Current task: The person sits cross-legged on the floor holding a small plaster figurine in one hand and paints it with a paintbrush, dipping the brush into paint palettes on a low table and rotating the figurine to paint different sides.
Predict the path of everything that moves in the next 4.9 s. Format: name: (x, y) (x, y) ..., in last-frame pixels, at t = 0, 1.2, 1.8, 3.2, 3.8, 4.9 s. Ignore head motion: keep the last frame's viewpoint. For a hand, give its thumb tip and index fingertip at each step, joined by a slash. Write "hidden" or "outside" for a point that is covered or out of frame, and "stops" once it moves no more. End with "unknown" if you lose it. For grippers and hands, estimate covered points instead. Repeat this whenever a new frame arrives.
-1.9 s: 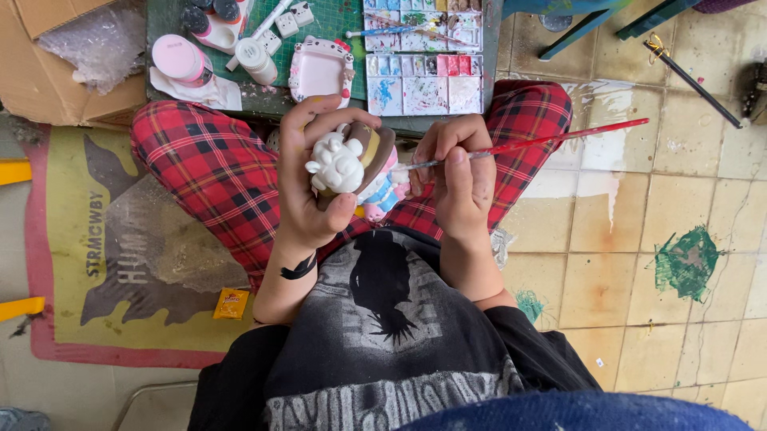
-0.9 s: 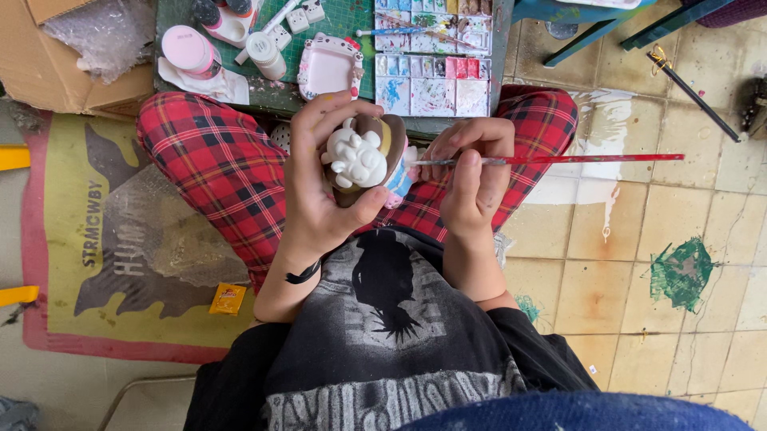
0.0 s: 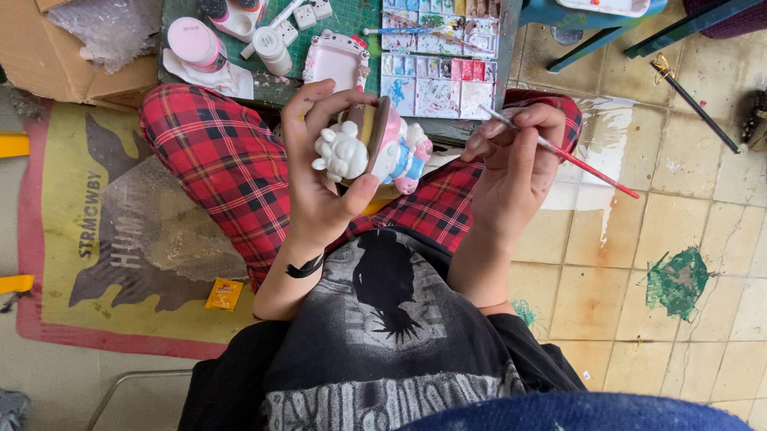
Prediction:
painted plaster figurine: (373, 148) (348, 161) (360, 157) (359, 162) stops
red-handled paintbrush: (558, 151) (536, 152) (546, 206) (521, 234) (520, 235) (527, 237)
left hand: (378, 174)/(325, 92) (339, 198)/(295, 82) (367, 198)/(312, 90) (372, 198)/(320, 100) (368, 204)/(315, 108) (370, 208)/(317, 110)
right hand: (528, 130)/(523, 122) (492, 139)/(492, 133) (447, 186)/(476, 176) (429, 187)/(458, 183) (422, 192)/(446, 189) (429, 193)/(457, 187)

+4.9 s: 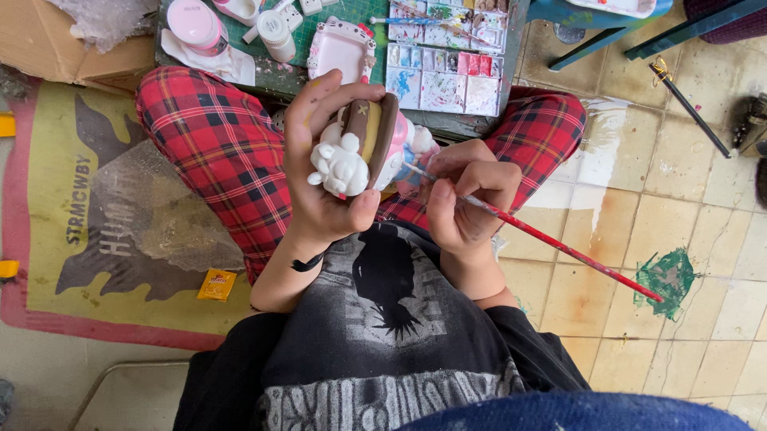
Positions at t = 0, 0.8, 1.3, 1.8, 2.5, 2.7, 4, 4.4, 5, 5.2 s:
painted plaster figurine: (370, 150) (383, 161) (386, 166) (385, 166) (386, 168) (386, 169) (376, 157) (336, 151) (339, 110) (324, 97)
red-handled paintbrush: (531, 231) (586, 180) (587, 183) (587, 181) (592, 177) (593, 178) (584, 153) (537, 154) (546, 108) (560, 101)
left hand: (378, 192)/(329, 85) (391, 200)/(342, 92) (392, 205)/(343, 94) (389, 206)/(341, 94) (393, 208)/(343, 98) (392, 205)/(340, 98) (374, 190)/(337, 86) (296, 161)/(320, 85) (281, 106)/(338, 76) (259, 98)/(328, 68)
right hand: (436, 181)/(464, 177) (482, 157)/(501, 156) (471, 162)/(492, 159) (465, 160)/(486, 155) (469, 161)/(489, 158) (468, 155)/(487, 157) (523, 123)/(536, 123) (479, 124)/(490, 116) (512, 78)/(506, 72) (525, 65)/(522, 64)

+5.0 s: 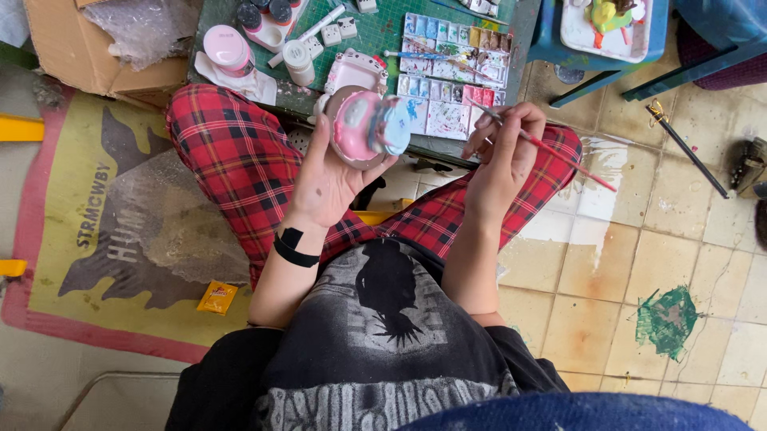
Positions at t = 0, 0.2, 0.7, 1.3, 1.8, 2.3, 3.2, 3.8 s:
painted plaster figurine: (366, 127) (355, 114) (344, 127) (335, 144) (367, 173) (389, 176) (391, 172) (330, 123)
red-handled paintbrush: (542, 145) (554, 141) (538, 126) (533, 135) (536, 138) (579, 150) (567, 150) (570, 135)
left hand: (319, 118)/(367, 98) (302, 109)/(360, 91) (269, 116)/(365, 106) (359, 200)/(308, 92) (382, 214)/(358, 129) (402, 207)/(367, 154) (399, 189)/(391, 190) (362, 156)/(292, 110)
right hand: (516, 118)/(511, 112) (527, 108)/(525, 107) (514, 110)/(511, 108) (536, 110)/(520, 84) (517, 111)/(525, 94) (577, 133)/(566, 132) (555, 128)/(559, 123) (555, 114)/(554, 111)

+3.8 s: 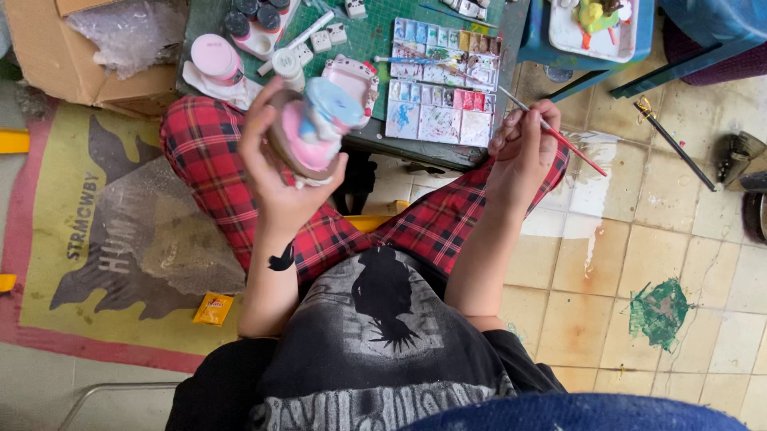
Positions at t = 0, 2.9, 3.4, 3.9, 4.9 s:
painted plaster figurine: (314, 129) (273, 112) (274, 112) (282, 113) (345, 84)
left hand: (348, 160)/(274, 118) (224, 115)/(256, 90) (226, 114)/(256, 88) (241, 121)/(275, 99) (347, 123)/(315, 45)

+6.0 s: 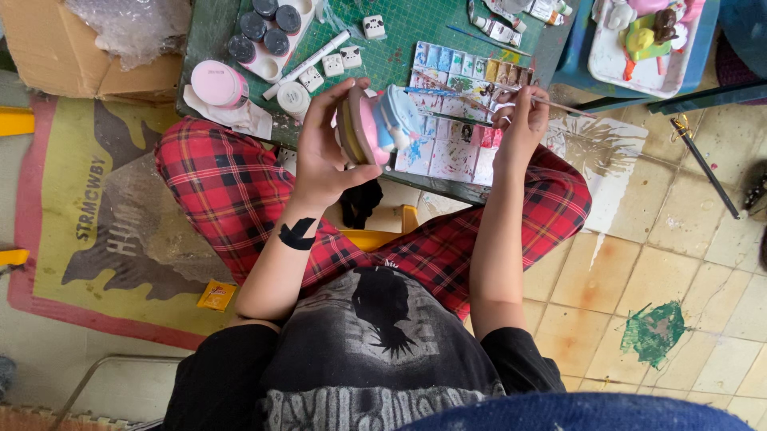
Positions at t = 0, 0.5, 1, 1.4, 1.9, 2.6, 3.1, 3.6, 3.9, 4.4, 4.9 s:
painted plaster figurine: (374, 126) (375, 130) (309, 128) (282, 142) (287, 145) (288, 149) (290, 153) (320, 168) (357, 199) (374, 245) (379, 251)
brown-handled paintbrush: (549, 103) (547, 106) (525, 95) (499, 66) (495, 63) (496, 64) (495, 56) (534, 93) (552, 182) (545, 214) (539, 209)
left hand: (380, 171)/(349, 86) (395, 166)/(352, 99) (305, 161)/(287, 100) (237, 159)/(271, 124) (260, 172)/(281, 127) (266, 182)/(273, 124) (287, 188)/(267, 120) (339, 208)/(291, 132) (371, 237)/(329, 150) (393, 282)/(354, 201) (395, 289)/(366, 205)
right hand: (528, 89)/(523, 92) (520, 91)/(516, 93) (493, 79)/(490, 76) (465, 58)/(468, 55) (469, 59)/(468, 59) (468, 58)/(472, 57) (469, 50)/(476, 54) (507, 79)/(503, 76) (510, 181)/(505, 177) (468, 232)/(470, 227) (443, 240)/(452, 238)

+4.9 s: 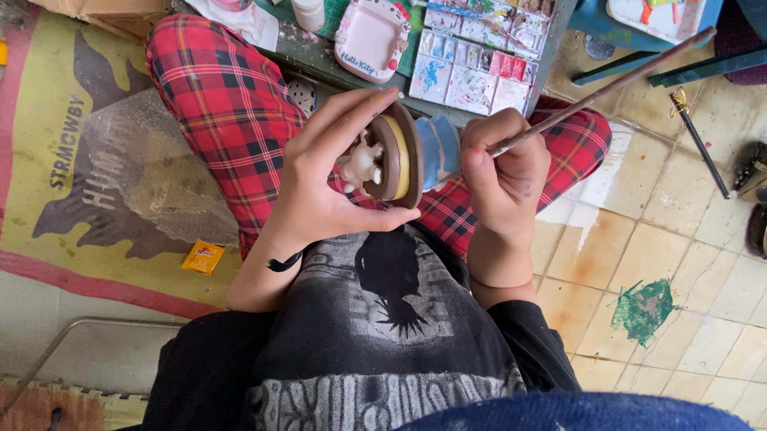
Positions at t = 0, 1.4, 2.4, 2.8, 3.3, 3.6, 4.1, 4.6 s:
brown-handled paintbrush: (578, 105) (582, 113) (593, 139) (592, 136) (588, 144) (588, 146) (595, 130) (582, 138)
right hand: (469, 150)/(476, 154) (463, 146)/(469, 152) (477, 145)/(480, 149) (480, 157)/(481, 162) (470, 166)/(473, 169) (468, 166)/(473, 169) (478, 158)/(481, 164) (468, 164)/(470, 169)

